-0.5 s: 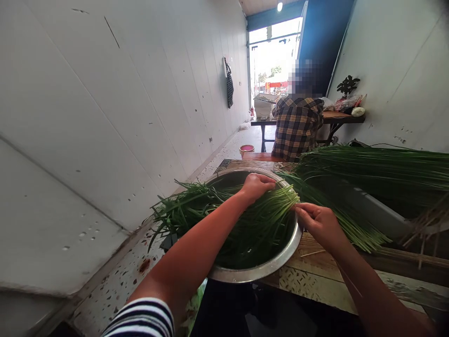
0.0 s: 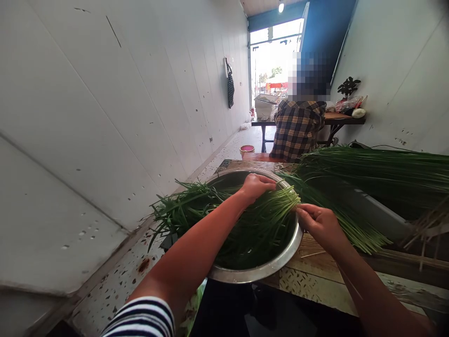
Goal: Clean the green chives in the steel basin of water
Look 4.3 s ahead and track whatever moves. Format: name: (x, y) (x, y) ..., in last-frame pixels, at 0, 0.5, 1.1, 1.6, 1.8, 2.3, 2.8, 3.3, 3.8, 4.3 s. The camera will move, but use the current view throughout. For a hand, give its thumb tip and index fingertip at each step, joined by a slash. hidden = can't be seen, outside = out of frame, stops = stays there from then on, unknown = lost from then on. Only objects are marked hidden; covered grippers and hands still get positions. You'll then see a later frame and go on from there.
left hand: (277, 187)/(277, 184) (277, 186)/(277, 184) (279, 190)/(278, 188) (255, 183)/(256, 181) (255, 188)/(256, 186) (270, 186)/(270, 185) (275, 185)/(276, 185) stops

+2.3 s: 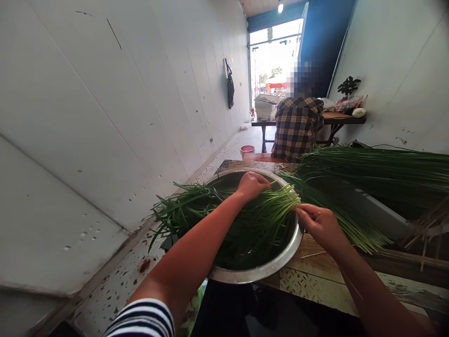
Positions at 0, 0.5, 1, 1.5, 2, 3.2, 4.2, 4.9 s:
bunch of green chives: (267, 212) (268, 211) (268, 212) (268, 212) (268, 212) (269, 209) (258, 185) (261, 228)
left hand: (270, 186)/(270, 186) (275, 185)/(276, 185) (276, 185)/(276, 185) (276, 185)/(276, 185) (277, 186)/(278, 185) (281, 206)/(276, 202) (249, 202)/(248, 190) (276, 209)/(272, 206)
right hand: (296, 209)/(287, 212) (296, 210)/(287, 211) (296, 209)/(288, 211) (296, 209)/(288, 212) (296, 210)/(288, 212) (301, 206)/(292, 204) (293, 158)/(280, 163) (301, 276)/(285, 271)

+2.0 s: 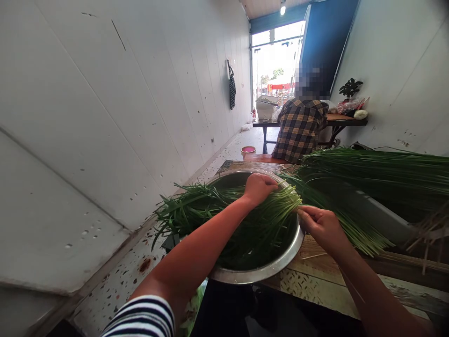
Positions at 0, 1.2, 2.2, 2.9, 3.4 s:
bunch of green chives: (269, 213) (270, 210) (260, 186) (263, 229) (263, 240)
left hand: (278, 187)/(279, 186) (282, 207)/(277, 203) (250, 202)/(249, 191) (277, 210)/(273, 207) (269, 212)/(263, 211)
right hand: (297, 211)/(289, 213) (302, 207)/(293, 205) (295, 160)/(282, 164) (301, 276)/(286, 272) (307, 266)/(298, 257)

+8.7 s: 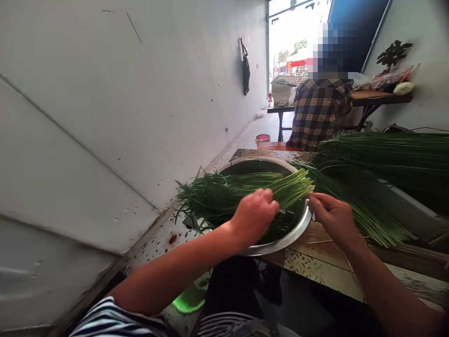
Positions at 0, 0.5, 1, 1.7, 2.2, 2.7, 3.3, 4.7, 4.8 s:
bunch of green chives: (274, 193) (270, 199) (273, 202) (275, 200) stops
left hand: (274, 214)/(272, 218) (244, 222)/(241, 221) (285, 177)/(287, 177) (288, 173)/(288, 172) (290, 170)/(290, 171) (290, 172)/(289, 172) (289, 172)/(289, 173) (292, 175)/(294, 174) (292, 175)/(295, 174)

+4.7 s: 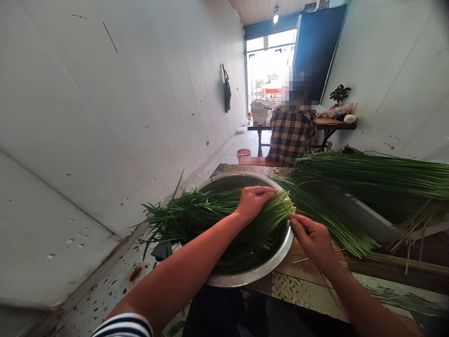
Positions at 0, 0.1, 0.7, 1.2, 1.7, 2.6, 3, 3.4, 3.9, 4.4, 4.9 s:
left hand: (276, 193)/(277, 191) (276, 192)/(278, 191) (273, 189)/(273, 192) (274, 190)/(273, 189) (274, 189)/(273, 190) (275, 189)/(274, 190) (275, 190)/(275, 189) (277, 192)/(277, 189) (273, 193)/(275, 192) (231, 139)/(238, 138) (249, 189)/(251, 186)

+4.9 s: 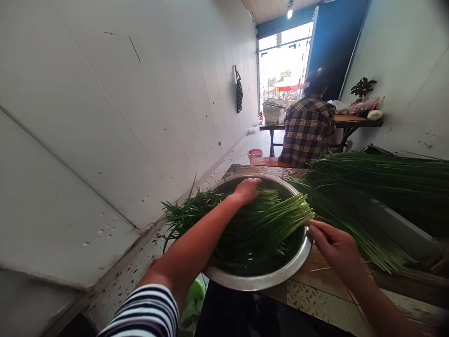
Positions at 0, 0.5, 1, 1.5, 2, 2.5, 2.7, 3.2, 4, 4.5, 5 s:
single thin chive leaf: hidden hidden hidden hidden hidden (252, 158) (241, 154) hidden hidden hidden hidden
left hand: (263, 191)/(264, 188) (271, 211)/(277, 207) (267, 199)/(267, 197) (263, 185)/(263, 182) (272, 200)/(271, 200) (255, 167)/(255, 167) (241, 180)/(240, 177) (229, 185)/(224, 192) (259, 205)/(257, 193) (258, 189)/(259, 184) (271, 191)/(274, 191)
right hand: (309, 228)/(303, 224) (310, 226)/(301, 223) (302, 215)/(297, 216) (305, 218)/(299, 221) (303, 218)/(299, 222) (304, 219)/(300, 223) (304, 218)/(300, 223) (305, 218)/(303, 224) (305, 219)/(303, 224) (303, 218)/(301, 223) (303, 216)/(298, 220)

